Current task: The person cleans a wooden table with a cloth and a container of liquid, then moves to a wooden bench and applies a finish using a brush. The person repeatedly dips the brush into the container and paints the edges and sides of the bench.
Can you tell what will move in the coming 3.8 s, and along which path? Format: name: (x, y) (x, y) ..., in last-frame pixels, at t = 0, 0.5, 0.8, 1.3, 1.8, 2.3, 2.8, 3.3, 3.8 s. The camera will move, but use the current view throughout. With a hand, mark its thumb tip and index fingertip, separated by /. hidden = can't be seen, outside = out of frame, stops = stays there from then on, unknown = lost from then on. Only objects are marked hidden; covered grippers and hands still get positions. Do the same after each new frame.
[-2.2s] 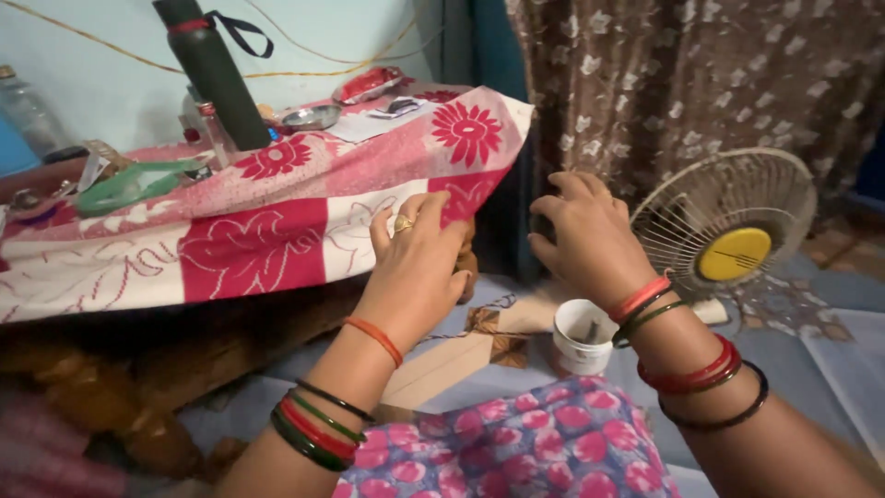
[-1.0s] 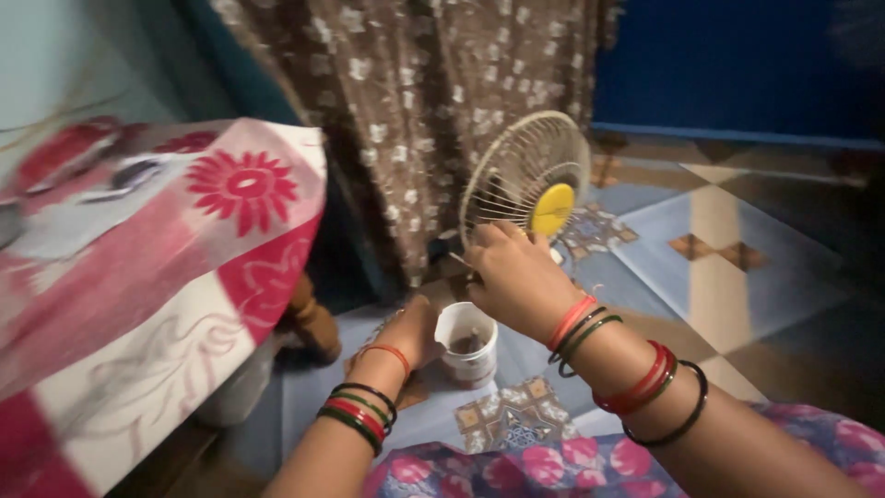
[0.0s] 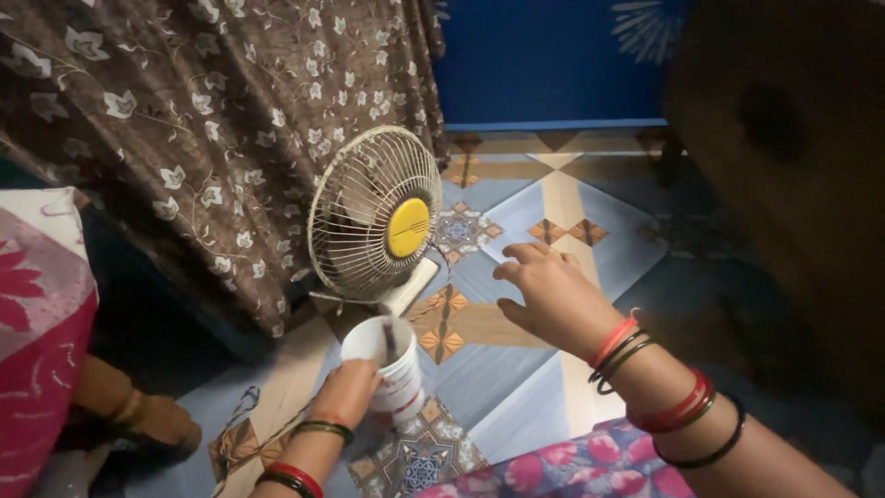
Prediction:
white and orange paint tub: (386, 368) (658, 250) outside outside outside outside outside stops
paintbrush with dark handle: (390, 339) (609, 144) (879, 27) outside outside outside outside stops
left hand: (382, 378)/(374, 381) (620, 252)/(603, 247) (828, 178)/(796, 173) outside outside outside outside outside outside
right hand: (504, 306)/(501, 278) (735, 239)/(742, 174) outside outside outside outside outside outside outside

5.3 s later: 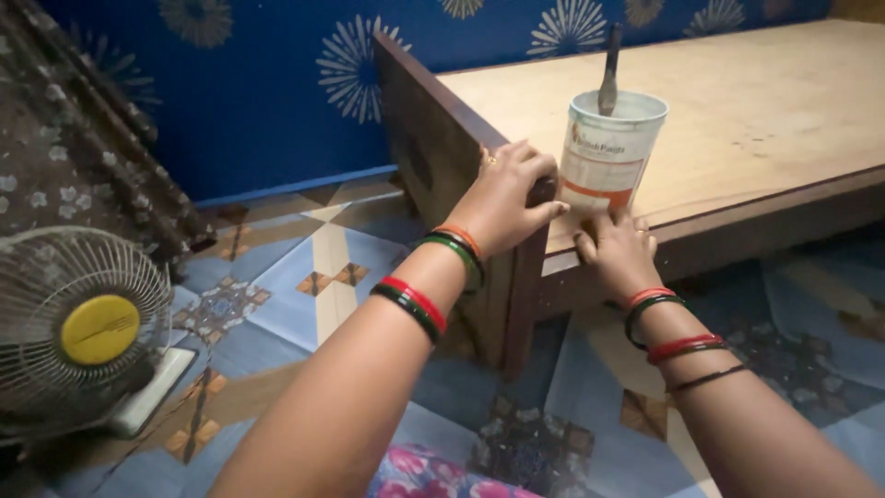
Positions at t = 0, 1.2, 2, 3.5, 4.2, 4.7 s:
white and orange paint tub: (608, 155) (611, 173) (628, 161) (625, 175) stops
paintbrush with dark handle: (610, 75) (588, 93) (655, 61) (664, 74) (795, 73) (808, 92)
left hand: (562, 210)/(551, 178) (581, 162)/(608, 127) (605, 166)/(613, 123) (611, 151)/(606, 143) (625, 169)/(599, 155) (624, 165)/(596, 149)
right hand: (577, 237)/(589, 222) (580, 127)/(596, 107) (644, 68)/(651, 56) (665, 83)/(667, 64) (840, 53)/(808, 59) (868, 78)/(835, 82)

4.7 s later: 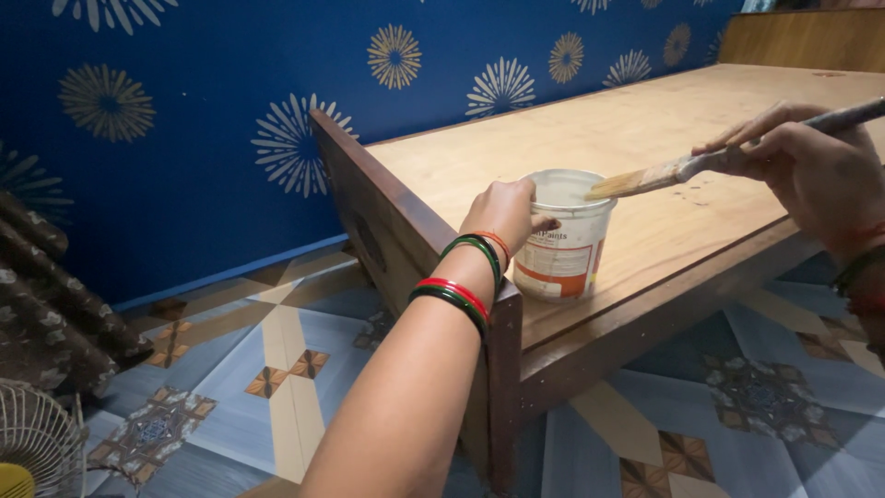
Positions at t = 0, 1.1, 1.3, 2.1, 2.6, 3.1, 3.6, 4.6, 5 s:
white and orange paint tub: (564, 235) (557, 232) (548, 228) (511, 213) (511, 213) (544, 233) (538, 231) (534, 228) (531, 228)
paintbrush with dark handle: (719, 158) (734, 177) (778, 198) (679, 346) (752, 300) (628, 211) (653, 234) (672, 204) (641, 176)
left hand: (558, 225)/(529, 208) (551, 220)/(525, 204) (545, 215)/(519, 199) (545, 259)/(518, 218) (506, 305)/(517, 267) (516, 236)/(530, 188) (515, 239)/(531, 194) (511, 235)/(523, 190) (505, 235)/(520, 192)
right hand: (769, 144)/(741, 148) (766, 168)/(749, 188) (816, 182)/(797, 201) (711, 340)/(690, 325) (775, 300)/(766, 271) (625, 220)/(618, 205) (655, 254)/(645, 239) (712, 189)/(703, 200) (680, 170)/(654, 164)

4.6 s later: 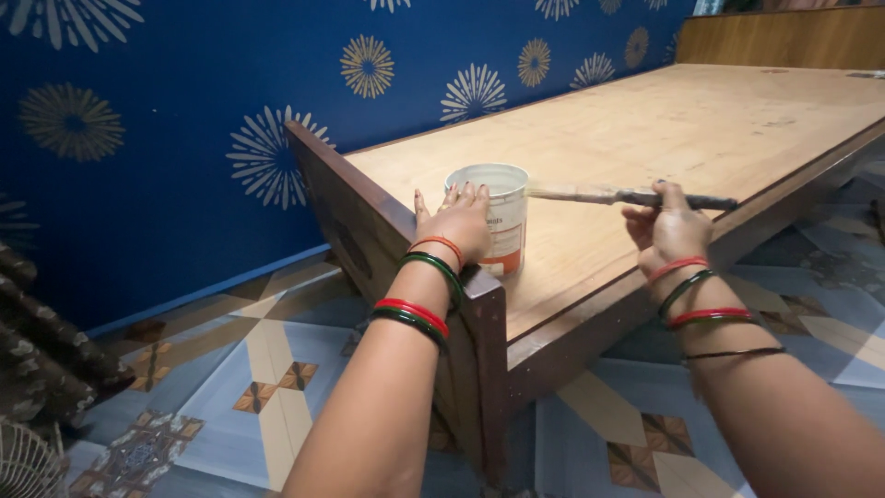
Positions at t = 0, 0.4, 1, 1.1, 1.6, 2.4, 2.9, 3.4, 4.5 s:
white and orange paint tub: (494, 221) (491, 221) (487, 219) (486, 219) (488, 220) (492, 221) (485, 221) (488, 229) (472, 256)
paintbrush with dark handle: (625, 196) (591, 169) (601, 168) (565, 188) (584, 218) (616, 174) (643, 187) (589, 238) (660, 354)
right hand: (661, 182)/(653, 192) (625, 162)/(602, 157) (609, 173)/(600, 152) (571, 209)/(557, 183) (611, 251)/(578, 222) (653, 178)/(624, 171) (684, 199)/(654, 188) (609, 276)/(585, 244) (701, 392)/(679, 369)

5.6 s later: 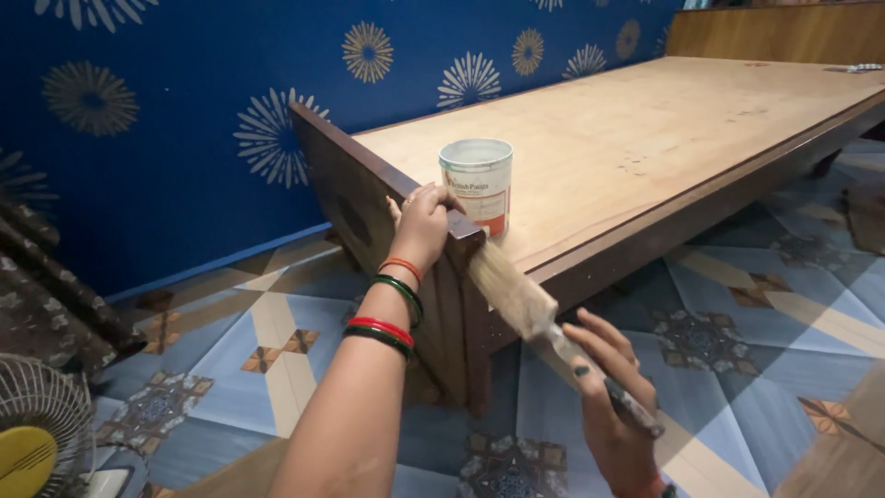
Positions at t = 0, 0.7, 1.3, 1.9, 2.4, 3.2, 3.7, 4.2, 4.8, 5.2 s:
paintbrush with dark handle: (556, 338) (552, 323) (558, 324) (536, 364) (542, 326) (541, 329) (512, 401) (511, 413) (578, 367) (629, 354)
left hand: (440, 207)/(458, 213) (441, 242)/(448, 199) (416, 267)/(440, 219) (408, 264)/(433, 213) (397, 261)/(420, 208) (389, 261)/(410, 201) (375, 260)/(395, 200) (367, 256)/(388, 195) (421, 267)/(427, 206) (591, 352)/(611, 314)
right hand: (585, 364)/(573, 333) (582, 361)/(566, 325) (574, 350)/(558, 350) (566, 381)/(542, 354) (569, 337)/(544, 327) (578, 357)/(553, 330) (537, 412)/(512, 393) (537, 419)/(513, 405) (610, 377)/(583, 356) (660, 360)/(622, 339)

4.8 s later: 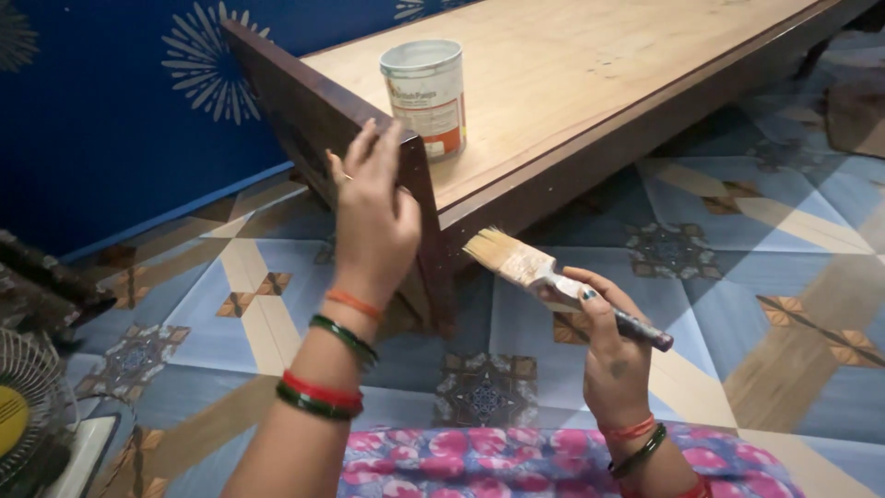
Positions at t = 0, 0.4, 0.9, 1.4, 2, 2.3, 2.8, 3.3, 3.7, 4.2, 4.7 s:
paintbrush with dark handle: (561, 285) (612, 269) (635, 204) (621, 222) (698, 252) (689, 208) (549, 183) (510, 238) (496, 230) (544, 187) (567, 170)
left hand: (398, 190)/(399, 122) (575, 270)/(596, 231) (608, 224)/(606, 224) (596, 235)/(597, 233) (667, 255)/(668, 253) (661, 210)/(665, 210) (528, 192)/(532, 188) (490, 256)/(495, 239) (485, 246)/(483, 239) (484, 244)/(461, 197) (415, 242)/(403, 181)
right hand: (593, 293)/(566, 275) (643, 272)/(606, 254) (697, 264)/(694, 239) (716, 350)/(733, 321) (706, 342)/(708, 327) (679, 321)/(681, 305) (607, 309)/(598, 281) (548, 236)/(535, 235) (548, 241)/(505, 195) (546, 196)/(532, 182) (569, 177)/(559, 153)

